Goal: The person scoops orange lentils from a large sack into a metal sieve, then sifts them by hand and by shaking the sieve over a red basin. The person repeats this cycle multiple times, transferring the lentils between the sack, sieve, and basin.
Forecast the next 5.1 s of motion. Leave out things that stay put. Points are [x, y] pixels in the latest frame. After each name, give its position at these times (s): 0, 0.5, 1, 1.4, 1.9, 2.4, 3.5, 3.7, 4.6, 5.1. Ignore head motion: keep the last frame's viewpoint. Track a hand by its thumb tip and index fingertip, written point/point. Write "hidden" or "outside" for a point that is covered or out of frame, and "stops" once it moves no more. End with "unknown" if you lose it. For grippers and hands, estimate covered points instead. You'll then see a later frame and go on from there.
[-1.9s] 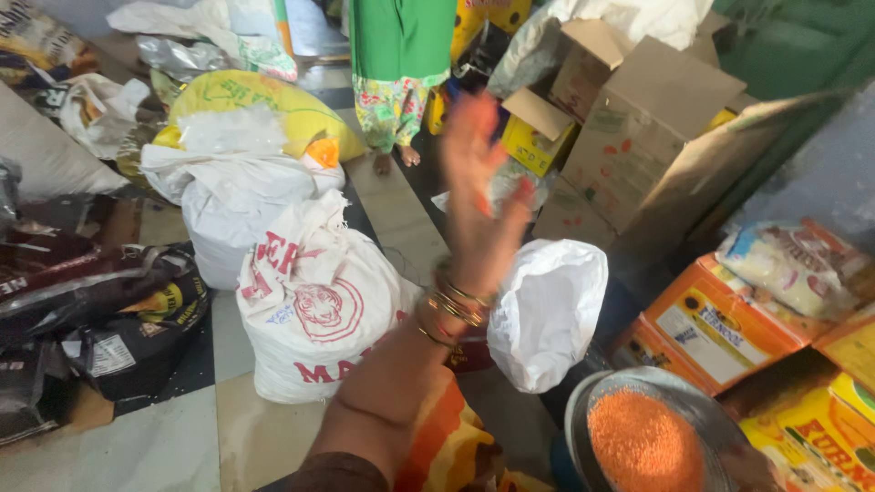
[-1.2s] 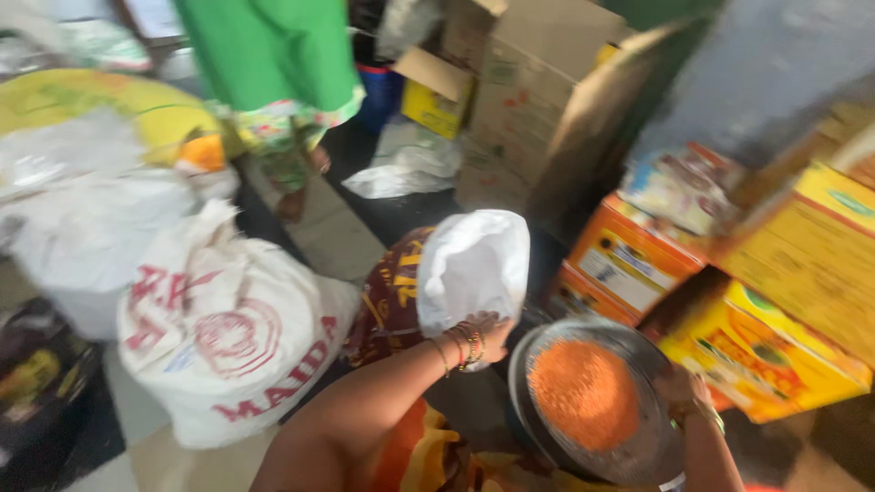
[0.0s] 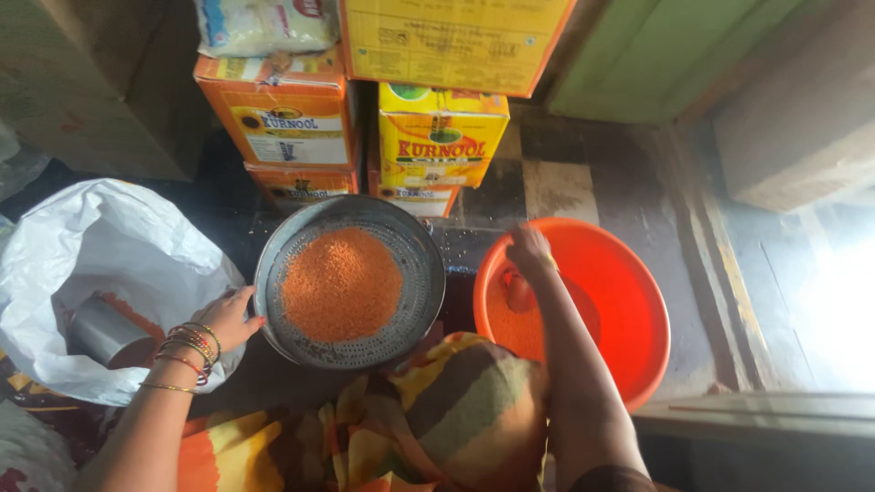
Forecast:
round metal sieve: [350, 283] [348, 285] [352, 276] [361, 292] [361, 292] [361, 292] [362, 284] [359, 279] [338, 292] [379, 287]
steel mug with handle: [518, 291] [518, 291] [577, 297] [532, 250] [208, 311] outside hidden hidden hidden hidden
left hand: [262, 318]/[252, 286] [267, 325]/[256, 296] [273, 332]/[263, 310] [300, 317]/[288, 299] [156, 346]/[191, 279] outside [302, 293]/[277, 274] [284, 309]/[271, 294] [256, 314]/[242, 304] [291, 308]/[270, 283]
right hand: [509, 246]/[506, 227] [537, 298]/[540, 295] [578, 305]/[571, 302] [563, 241]/[552, 235] [281, 231]/[289, 246] [292, 315]/[269, 293] [424, 243]/[430, 222] [422, 244]/[435, 227] [424, 271]/[421, 237] [445, 267]/[446, 251]

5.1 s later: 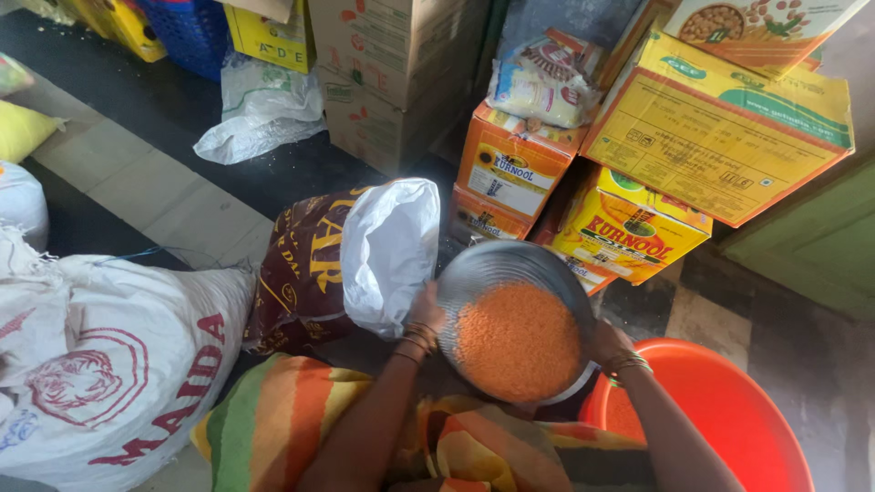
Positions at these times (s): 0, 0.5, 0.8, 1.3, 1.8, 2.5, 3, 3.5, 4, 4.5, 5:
round metal sieve: [515, 323] [542, 324] [484, 305] [529, 324] [541, 326] [536, 317] [473, 296] [493, 304] [533, 317] [482, 303] [481, 300]
left hand: [436, 303]/[430, 276] [472, 310]/[472, 279] [408, 293]/[405, 277] [460, 297]/[457, 274] [481, 305]/[474, 274] [479, 304]/[467, 271] [400, 285]/[398, 259] [420, 291]/[413, 278] [470, 303]/[456, 281] [410, 289]/[411, 265] [403, 295]/[400, 274]
right hand: [579, 335]/[584, 323] [600, 343]/[605, 341] [563, 322]/[574, 301] [598, 338]/[595, 327] [603, 343]/[605, 335] [606, 349]/[608, 348] [551, 319]/[565, 305] [574, 322]/[575, 316] [590, 342]/[600, 337] [560, 324]/[567, 319] [555, 321]/[559, 315]

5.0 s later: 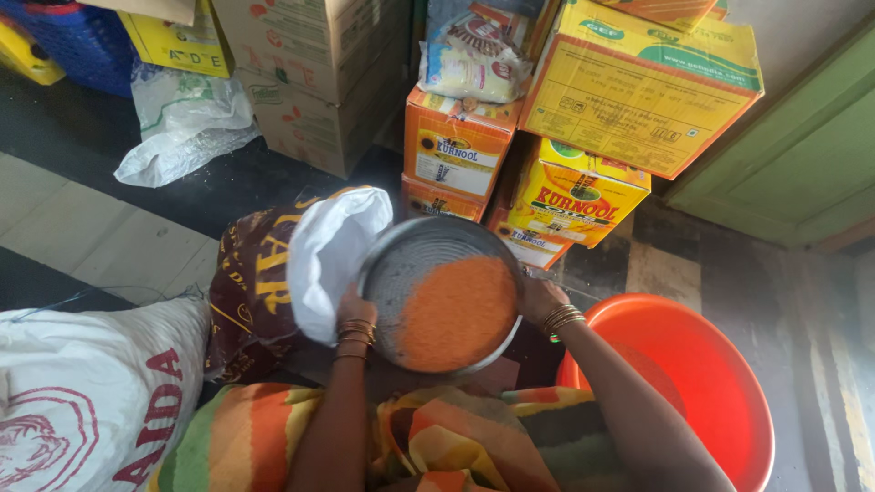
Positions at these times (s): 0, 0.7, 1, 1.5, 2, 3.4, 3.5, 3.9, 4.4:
round metal sieve: [440, 295] [444, 293] [464, 294] [429, 290] [484, 297] [480, 298] [458, 296] [462, 300] [448, 340]
left hand: [362, 304]/[356, 283] [367, 300]/[360, 279] [393, 297]/[384, 274] [358, 299]/[345, 283] [415, 301]/[408, 285] [411, 298]/[403, 274] [385, 297]/[373, 278] [396, 305]/[386, 289] [377, 353]/[369, 325]
right hand: [515, 302]/[519, 295] [518, 298]/[525, 297] [537, 304]/[543, 299] [506, 302]/[512, 288] [549, 311]/[552, 310] [551, 309]/[556, 301] [533, 308]/[547, 297] [534, 314]/[549, 304] [516, 353]/[523, 356]

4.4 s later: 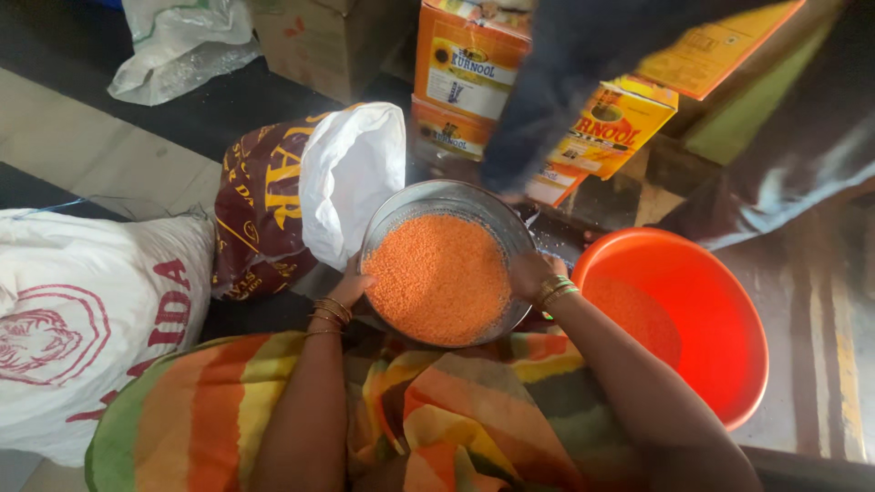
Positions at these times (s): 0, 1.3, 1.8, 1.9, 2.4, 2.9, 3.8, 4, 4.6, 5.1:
left hand: [375, 276]/[367, 250] [372, 255]/[366, 251] [377, 246]/[371, 244] [380, 242]/[372, 240] [388, 241]/[378, 241] [384, 246]/[375, 245] [385, 247]/[376, 245] [384, 248]/[375, 244] [375, 256]/[370, 254] [388, 252]/[373, 230]
right hand: [516, 279]/[521, 282] [483, 236]/[484, 233] [482, 231]/[474, 229] [478, 232]/[470, 231] [483, 220]/[478, 214] [517, 235]/[533, 219] [519, 241]/[534, 225] [520, 242]/[532, 220] [512, 250]/[525, 234] [518, 250]/[530, 227]

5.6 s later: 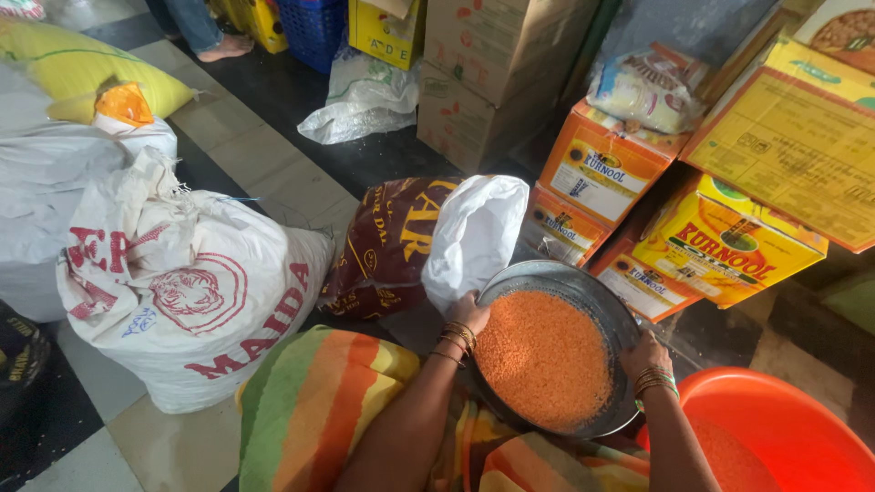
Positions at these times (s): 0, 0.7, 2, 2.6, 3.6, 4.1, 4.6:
right hand: [626, 346]/[641, 330] [622, 349]/[637, 317] [503, 362]/[479, 330] [600, 326]/[612, 313] [578, 329]/[571, 323] [620, 309]/[614, 302] [562, 353]/[558, 344]

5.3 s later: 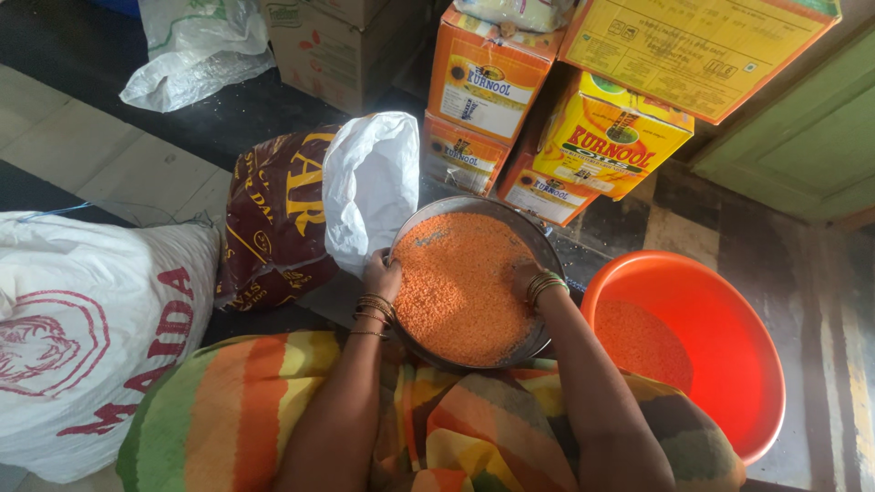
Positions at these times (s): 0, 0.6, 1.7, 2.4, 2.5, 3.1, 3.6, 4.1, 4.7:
right hand: [513, 282]/[513, 279] [450, 255]/[440, 249] [450, 238]/[446, 236] [517, 226]/[511, 211] [552, 211]/[552, 180] [484, 252]/[473, 243] [489, 290]/[481, 298] [510, 257]/[499, 244] [486, 240]/[479, 234]

